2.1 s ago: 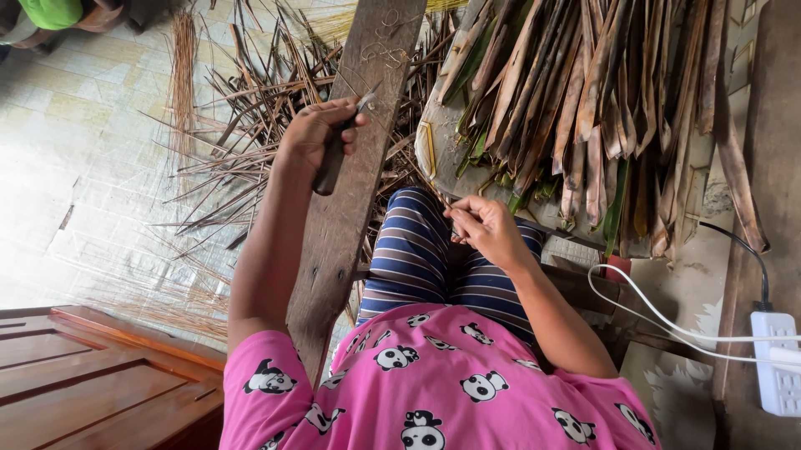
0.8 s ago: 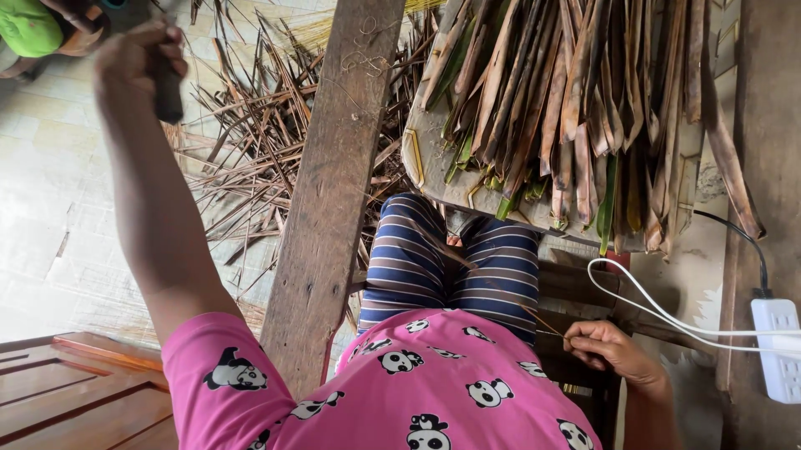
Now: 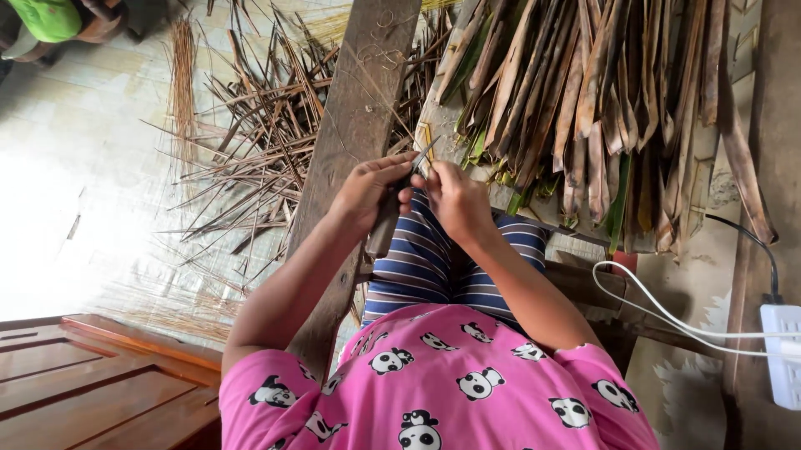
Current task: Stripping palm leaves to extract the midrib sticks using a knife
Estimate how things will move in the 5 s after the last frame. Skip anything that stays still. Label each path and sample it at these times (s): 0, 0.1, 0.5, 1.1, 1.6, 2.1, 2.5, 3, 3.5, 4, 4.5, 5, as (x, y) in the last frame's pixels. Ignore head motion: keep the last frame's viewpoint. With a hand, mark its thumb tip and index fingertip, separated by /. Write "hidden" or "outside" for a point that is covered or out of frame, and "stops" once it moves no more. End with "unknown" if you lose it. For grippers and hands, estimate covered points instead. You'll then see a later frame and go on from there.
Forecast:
dark-handled knife: (396, 202) (397, 203) (395, 197) (339, 146) (300, 111) (279, 90) (236, 68) (163, 50) (332, 139) (356, 191) (341, 182) (306, 152)
thin palm midrib stick: (382, 98) (379, 99) (372, 102) (385, 138) (412, 166) (429, 175) (421, 180) (478, 216) (400, 90) (423, 159) (572, 124) (526, 146)
left hand: (412, 164)/(417, 154) (414, 163)/(420, 154) (409, 159)/(414, 152) (348, 109)/(352, 102) (303, 76)/(309, 68) (285, 56)/(286, 52) (247, 28)/(245, 21) (163, 61)/(166, 8) (344, 151)/(343, 137) (387, 176)/(383, 172) (365, 165)/(359, 169) (296, 105)/(312, 103)
right hand: (429, 172)/(432, 170) (421, 174)/(429, 172) (424, 172)/(427, 164) (450, 202)/(450, 199) (502, 241)/(503, 241) (545, 276)/(544, 273) (586, 311)/(580, 304) (579, 324)/(570, 322) (494, 247)/(485, 220) (443, 155)/(439, 151) (428, 177)/(423, 178) (426, 113)/(422, 113)

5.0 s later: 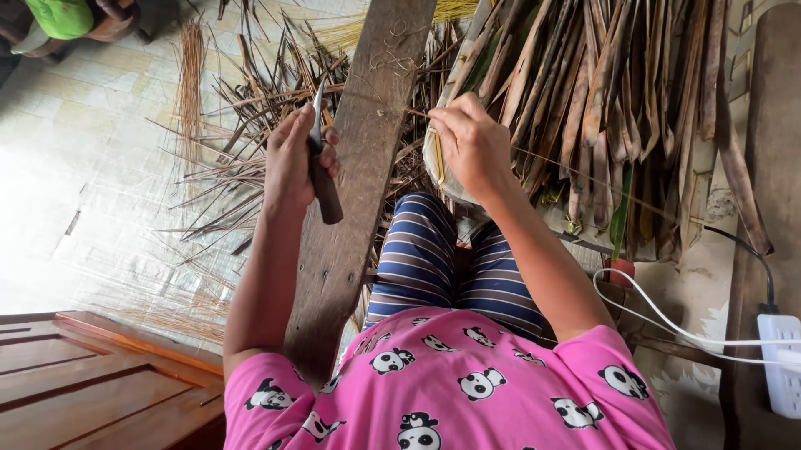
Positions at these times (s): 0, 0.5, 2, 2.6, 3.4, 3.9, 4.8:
dark-handled knife: (318, 153) (369, 143) (311, 127) (330, 122) (350, 132) (256, 104) (192, 154)
thin palm midrib stick: (532, 154) (527, 165) (522, 168) (538, 175) (537, 180) (572, 192) hidden
left hand: (312, 106)/(326, 105) (375, 108)/(382, 93) (316, 84)/(325, 87) (335, 88)/(342, 77) (364, 90)/(370, 100) (274, 122)/(272, 115) (209, 136)/(214, 137)
right hand: (436, 119)/(432, 119) (411, 107)/(409, 110) (432, 117)/(429, 119) (430, 122)/(427, 125) (432, 123)/(434, 129) (439, 130)/(443, 137) (478, 116)/(480, 121)

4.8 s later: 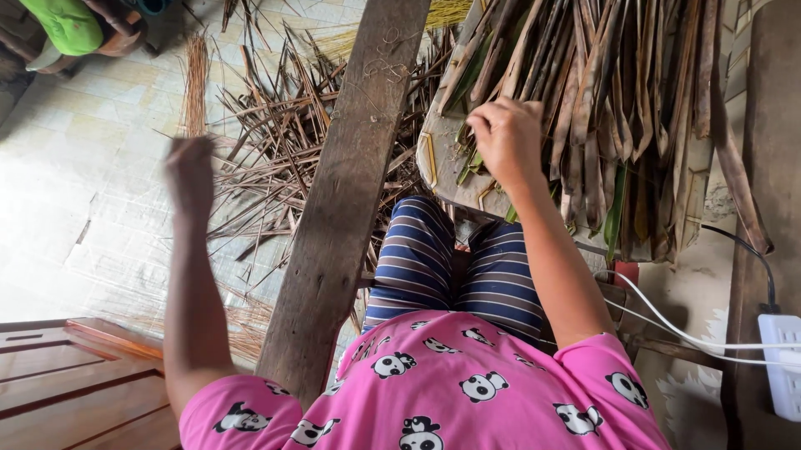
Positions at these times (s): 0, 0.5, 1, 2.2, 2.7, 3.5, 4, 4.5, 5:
dark-handled knife: (194, 162) (165, 349) (206, 323) (275, 178) (274, 181) (281, 177) (360, 201) (380, 217) (381, 212)
dried brown palm leaf: hidden hidden (696, 133) (695, 134) (700, 130) (626, 74) (370, 66) (351, 78) (312, 79)
left hand: (211, 145)/(215, 146) (124, 351)/(139, 337) (216, 305)/(217, 314) (276, 172)/(277, 166) (275, 175)/(277, 168) (279, 167)/(281, 158) (360, 185)/(371, 170) (384, 187)/(395, 168) (386, 186)/(397, 170)
right hand: (471, 120)/(473, 125) (450, 143)/(460, 125) (476, 153)/(481, 138) (659, 198)/(682, 197) (689, 200)/(689, 199) (627, 155)/(629, 143) (433, 158)/(419, 146) (414, 156)/(417, 172) (412, 163)/(420, 164)

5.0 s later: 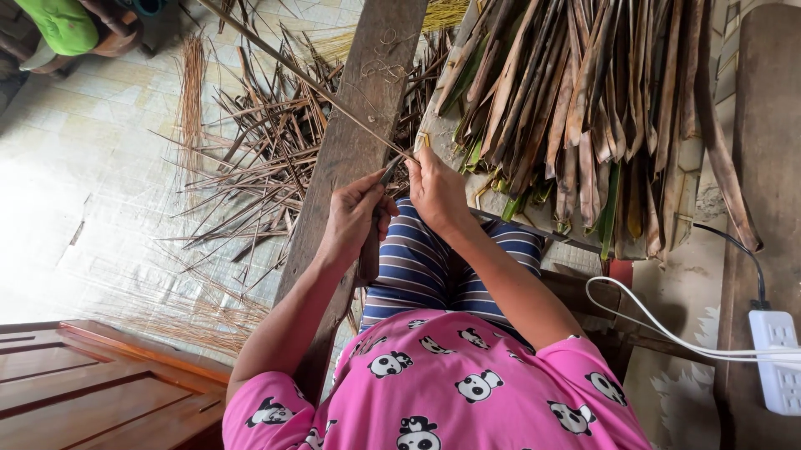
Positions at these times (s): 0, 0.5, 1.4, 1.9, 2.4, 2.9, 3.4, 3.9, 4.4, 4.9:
dark-handled knife: (376, 212) (377, 208) (263, 140) (209, 114) (149, 93) (254, 178) (367, 216) (334, 220) (260, 235) (314, 216)
dried brown palm leaf: (307, 80) (289, 85) (297, 116) (311, 142) (334, 172) (408, 165) (358, 146) (357, 121) (379, 54) hidden
thin palm midrib stick: hidden hidden hidden hidden hidden hidden hidden (302, 200) (257, 212) (278, 169)
left hand: (381, 187)/(391, 170) (382, 174)/(387, 161) (266, 104)/(270, 98) (214, 85)/(209, 84) (153, 60)/(151, 61) (281, 124)/(276, 132) (384, 189)/(382, 204) (342, 197)/(346, 213) (257, 203)/(265, 218) (328, 177)/(331, 189)
right hand: (406, 164)/(415, 165) (399, 177)/(408, 180) (454, 233)/(461, 234) (537, 295)/(537, 298) (595, 342)/(591, 352) (500, 301)/(494, 306) (397, 212)/(391, 243) (386, 174)/(389, 201) (384, 112)/(388, 134) (351, 197)/(354, 212)

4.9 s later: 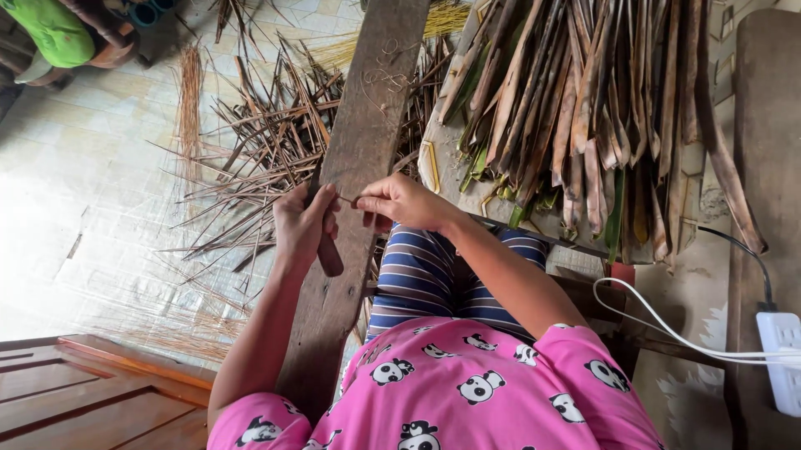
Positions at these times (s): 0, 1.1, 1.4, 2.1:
dark-handled knife: (318, 225) (391, 223) (376, 221) (331, 174)
thin palm midrib stick: (282, 179) (370, 119) (363, 142) (382, 171)
left hand: (331, 185)/(334, 197) (405, 188)/(410, 180) (393, 183)/(396, 175) (340, 140)/(340, 128)
right hand: (355, 205)/(358, 220) (418, 186)/(415, 196) (420, 196)/(415, 200) (454, 244)/(447, 250)

